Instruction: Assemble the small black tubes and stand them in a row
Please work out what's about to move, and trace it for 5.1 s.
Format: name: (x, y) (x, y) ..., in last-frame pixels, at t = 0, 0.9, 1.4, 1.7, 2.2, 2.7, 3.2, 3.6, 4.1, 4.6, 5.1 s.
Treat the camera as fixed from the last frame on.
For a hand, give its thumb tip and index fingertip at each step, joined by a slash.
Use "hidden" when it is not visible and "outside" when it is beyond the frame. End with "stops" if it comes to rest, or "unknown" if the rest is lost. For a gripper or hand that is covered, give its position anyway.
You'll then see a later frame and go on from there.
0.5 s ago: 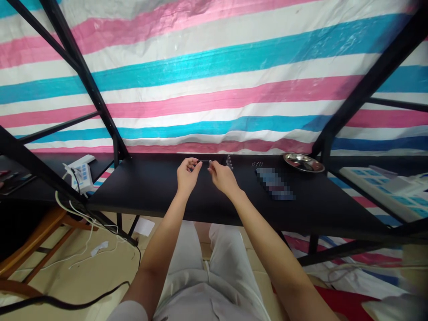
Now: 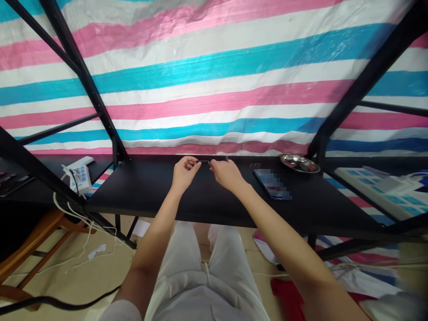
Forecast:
small black tube: (193, 164) (198, 167) (198, 167) (184, 162) (169, 170) stops
small black tube: hidden hidden hidden hidden (221, 170) (221, 170) (221, 170) (210, 173) (196, 175) stops
small silvery tube insert: hidden hidden hidden hidden hidden hidden hidden hidden (231, 175) (224, 175) (207, 172)
left hand: (201, 163)/(198, 161) (203, 167)/(202, 164) (203, 170)/(201, 169) (190, 163)/(188, 165) (171, 173)/(170, 174) (172, 172)/(167, 169) (215, 179)/(217, 166) (220, 176)/(221, 172) (198, 176)/(197, 174) stops
right hand: (212, 168)/(212, 167) (206, 166)/(206, 168) (203, 170)/(203, 170) (205, 168)/(201, 162) (233, 165)/(230, 162) (236, 172)/(237, 168) (233, 175)/(235, 170) (232, 174)/(235, 171) (228, 175)/(230, 175) (223, 176)/(223, 176) (212, 175)/(210, 174)

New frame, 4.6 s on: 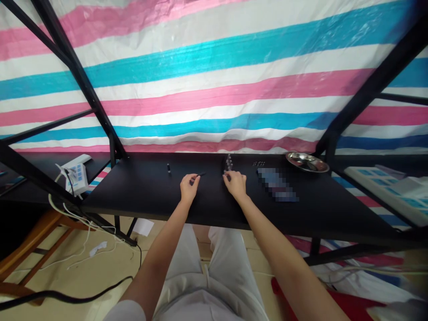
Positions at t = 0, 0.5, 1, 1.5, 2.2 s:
small black tube: (197, 177) (196, 176) (197, 177) (199, 178) (174, 165)
small silvery tube insert: (225, 175) (208, 172) (209, 173) (206, 176) hidden
left hand: (198, 177)/(198, 176) (197, 176)/(197, 176) (199, 177)/(200, 175) (203, 179)/(203, 177) (176, 164)/(174, 163)
right hand: (225, 176)/(224, 175) (213, 175)/(210, 174) (213, 174)/(210, 171) (209, 178)/(206, 171) (241, 172)/(241, 165)

